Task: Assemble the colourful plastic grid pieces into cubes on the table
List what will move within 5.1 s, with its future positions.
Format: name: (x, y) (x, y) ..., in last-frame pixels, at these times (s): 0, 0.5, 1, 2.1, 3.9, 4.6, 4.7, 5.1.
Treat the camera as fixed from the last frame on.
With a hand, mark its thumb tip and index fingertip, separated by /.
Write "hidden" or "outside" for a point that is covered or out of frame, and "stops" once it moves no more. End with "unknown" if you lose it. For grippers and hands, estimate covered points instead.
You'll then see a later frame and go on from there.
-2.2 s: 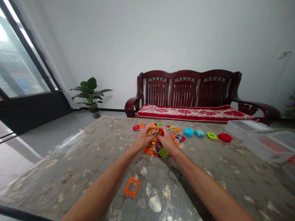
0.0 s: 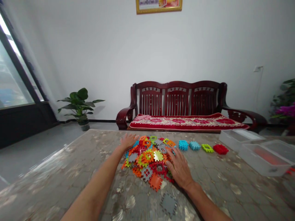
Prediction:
pile of colourful plastic grid pieces: (150, 160) (150, 160) (150, 162) (155, 170) (149, 173) stops
left hand: (140, 139)/(141, 137) (142, 145)/(143, 142) (146, 134)/(145, 138) (167, 141)/(168, 139) (127, 152)/(129, 151) (118, 155)/(124, 153) (120, 153)/(126, 152) (118, 151)/(124, 153)
right hand: (167, 161)/(166, 150) (166, 161)/(164, 153) (170, 158)/(167, 153) (173, 155)/(168, 152) (177, 153)/(172, 154) (180, 152)/(176, 153) (181, 152)/(176, 153) (183, 153)/(179, 152)

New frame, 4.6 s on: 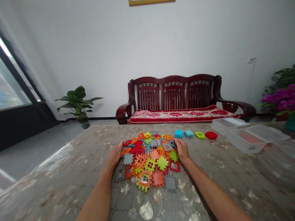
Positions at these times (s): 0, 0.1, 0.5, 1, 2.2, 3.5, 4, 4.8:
right hand: (175, 139)/(172, 140) (175, 138)/(172, 140) (177, 139)/(174, 139) (142, 192)/(142, 167) (167, 142)/(165, 134) (160, 175)/(158, 171) (174, 153)/(169, 143) (171, 148)/(168, 147)

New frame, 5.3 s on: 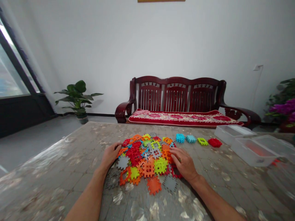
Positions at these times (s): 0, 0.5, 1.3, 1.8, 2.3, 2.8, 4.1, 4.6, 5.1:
red square grid piece: hidden hidden (166, 147) (201, 156) (202, 155) (218, 140) (215, 139) stops
right hand: (172, 155)/(168, 152) (147, 155)/(146, 151) (171, 148)/(168, 146) (210, 160)/(204, 151) (202, 157)/(204, 149) (217, 140)/(224, 136) (219, 145)/(224, 139) (181, 149)/(176, 144) (176, 150)/(171, 143)

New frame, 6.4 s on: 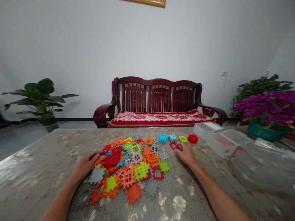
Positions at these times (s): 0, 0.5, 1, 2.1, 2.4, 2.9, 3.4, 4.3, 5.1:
red square frame piece: (174, 146) (176, 147) (195, 135) (193, 136) stops
right hand: (177, 148)/(176, 144) (176, 149)/(177, 143) (194, 136)/(198, 132) (190, 140)/(196, 133) (190, 140)/(196, 134) (190, 140)/(198, 135) (162, 151)/(160, 147) (158, 152)/(157, 149) (141, 153)/(138, 150)

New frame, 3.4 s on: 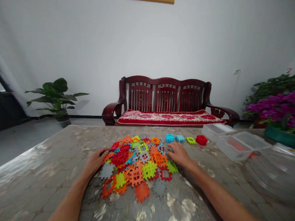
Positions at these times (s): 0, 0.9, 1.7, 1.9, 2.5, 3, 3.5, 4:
solid red square piece: hidden hidden hidden hidden (115, 160) (150, 145) (178, 158) (178, 157)
solid red square piece: hidden hidden hidden hidden hidden (144, 148) (156, 152) (156, 152)
left hand: (109, 151)/(112, 150) (109, 151)/(112, 150) (111, 152)/(113, 151) (112, 152)/(114, 152) (112, 151)/(115, 158) (111, 149)/(115, 152) stops
right hand: (169, 152)/(167, 147) (165, 153)/(164, 149) (149, 152)/(145, 149) (125, 164)/(123, 155) (118, 166)/(119, 157) (146, 146)/(147, 142) (177, 150)/(176, 146) (182, 166)/(177, 153)

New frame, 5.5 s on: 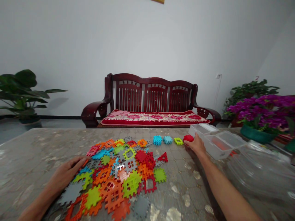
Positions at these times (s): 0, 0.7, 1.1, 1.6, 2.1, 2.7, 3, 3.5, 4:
solid red square piece: (141, 156) (141, 156) (141, 156) (142, 155) (157, 149) stops
red lattice piece: (149, 159) (149, 159) (149, 159) (151, 159) (163, 157) (163, 152) (164, 153) (175, 149) (175, 150)
right hand: (185, 140)/(196, 133) (185, 142)/(195, 136) (168, 151)/(166, 147) (153, 168)/(149, 153) (170, 154)/(162, 145) (167, 158)/(162, 144) (166, 159)/(161, 146) (176, 151)/(172, 147) (175, 154)/(175, 147)

